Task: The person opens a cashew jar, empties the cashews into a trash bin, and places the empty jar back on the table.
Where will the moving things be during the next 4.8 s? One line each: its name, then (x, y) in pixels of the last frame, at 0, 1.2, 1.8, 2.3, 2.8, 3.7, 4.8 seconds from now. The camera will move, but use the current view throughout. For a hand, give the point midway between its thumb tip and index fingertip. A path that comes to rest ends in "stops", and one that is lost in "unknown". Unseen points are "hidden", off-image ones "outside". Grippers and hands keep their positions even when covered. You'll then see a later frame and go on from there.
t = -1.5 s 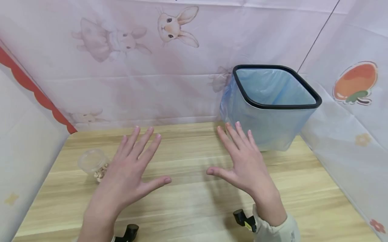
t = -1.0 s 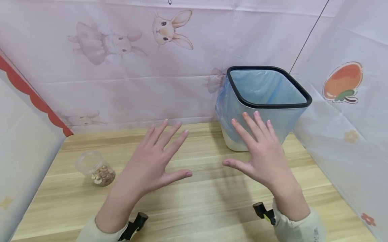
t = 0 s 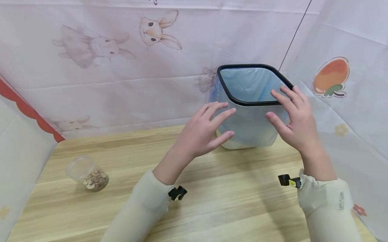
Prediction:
trash bin with blue liner and black rim: (250, 106) (252, 106) (252, 106) (249, 107) (244, 108) (235, 111) (217, 113)
left hand: (231, 122) (250, 106) (247, 105) (243, 105) (238, 106) (228, 110) (209, 116)
right hand: (266, 105) (270, 101) (270, 103) (266, 103) (262, 104) (251, 107) (233, 110)

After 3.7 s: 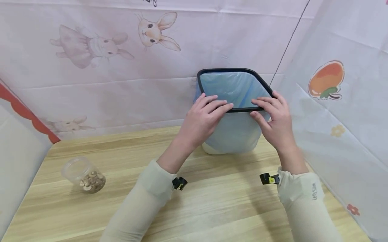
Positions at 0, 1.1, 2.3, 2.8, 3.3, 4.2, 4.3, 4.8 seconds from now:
trash bin with blue liner and black rim: (233, 111) (215, 113) (193, 117) (186, 117) (177, 116) (174, 114) stops
left hand: (225, 110) (206, 116) (179, 119) (169, 119) (158, 117) (146, 120) (138, 124) (95, 151)
right hand: (248, 108) (231, 110) (206, 112) (196, 113) (185, 112) (180, 114) (179, 117) (145, 152)

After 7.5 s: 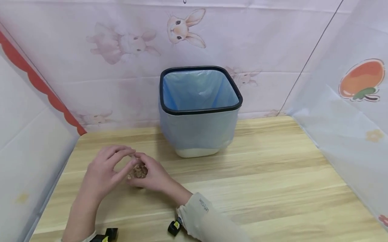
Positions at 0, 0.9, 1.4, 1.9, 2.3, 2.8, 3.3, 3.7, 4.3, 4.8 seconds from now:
clear plastic cashew jar: (137, 169) (194, 161) (206, 157) (213, 158) (212, 156) (212, 159) (209, 158) (208, 158) (206, 157) (211, 155)
clear plastic jar lid: (124, 165) (176, 159) (192, 155) (197, 157) (197, 155) (200, 153) (196, 152) (194, 152) (191, 152) (197, 151)
left hand: (133, 159) (182, 155) (199, 153) (205, 158) (201, 157) (201, 158) (195, 153) (194, 152) (191, 151) (200, 155)
right hand: (125, 166) (171, 163) (190, 162) (193, 168) (187, 169) (185, 171) (183, 168) stops

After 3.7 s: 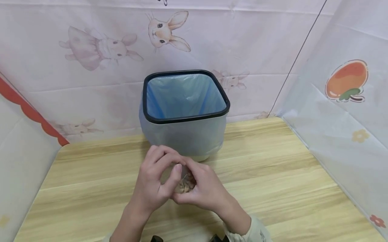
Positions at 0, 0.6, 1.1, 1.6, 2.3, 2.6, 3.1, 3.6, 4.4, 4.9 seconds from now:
clear plastic cashew jar: (186, 180) (183, 179) (188, 178) (191, 187) (187, 185) (185, 184) (184, 180) (191, 190) (189, 182) (189, 180)
clear plastic jar lid: (170, 174) (168, 172) (173, 173) (174, 184) (170, 180) (168, 178) (167, 173) (174, 186) (173, 176) (173, 175)
left hand: (179, 163) (176, 162) (185, 167) (184, 176) (180, 170) (179, 167) (178, 160) (187, 182) (182, 167) (183, 168)
right hand: (169, 178) (169, 175) (170, 178) (173, 191) (168, 184) (167, 182) (168, 175) (175, 196) (170, 183) (171, 181)

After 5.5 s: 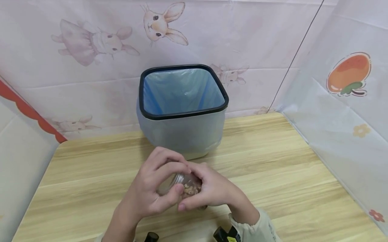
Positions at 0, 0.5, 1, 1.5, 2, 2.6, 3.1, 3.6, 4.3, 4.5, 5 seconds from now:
clear plastic cashew jar: (189, 186) (187, 180) (185, 175) (189, 177) (186, 178) (183, 177) (183, 175) (189, 173) (187, 172) (186, 172) (192, 173)
clear plastic jar lid: (170, 183) (170, 176) (168, 171) (170, 175) (167, 174) (166, 170) (165, 167) (171, 168) (169, 166) (168, 166) (172, 168)
left hand: (183, 176) (180, 168) (178, 162) (184, 170) (178, 165) (175, 160) (173, 157) (182, 164) (179, 160) (178, 159) (181, 166)
right hand: (173, 191) (169, 181) (169, 172) (170, 180) (165, 179) (165, 173) (167, 170) (171, 174) (167, 172) (168, 172) (173, 175)

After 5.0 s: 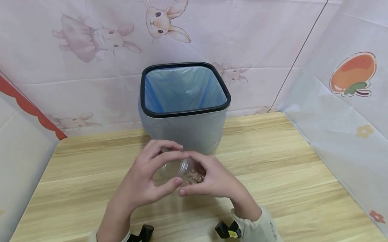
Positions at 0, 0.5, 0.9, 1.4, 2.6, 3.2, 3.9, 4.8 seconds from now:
clear plastic cashew jar: (193, 173) (190, 171) (190, 170) (194, 184) (194, 176) (192, 173) (197, 178) (193, 172)
clear plastic jar lid: (173, 167) (172, 166) (170, 164) (172, 182) (175, 170) (174, 169) (175, 176) (173, 169)
left hand: (183, 166) (182, 163) (181, 159) (186, 180) (190, 171) (186, 162) (189, 174) (185, 166)
right hand: (174, 174) (171, 174) (171, 171) (178, 191) (177, 183) (174, 176) (179, 183) (174, 176)

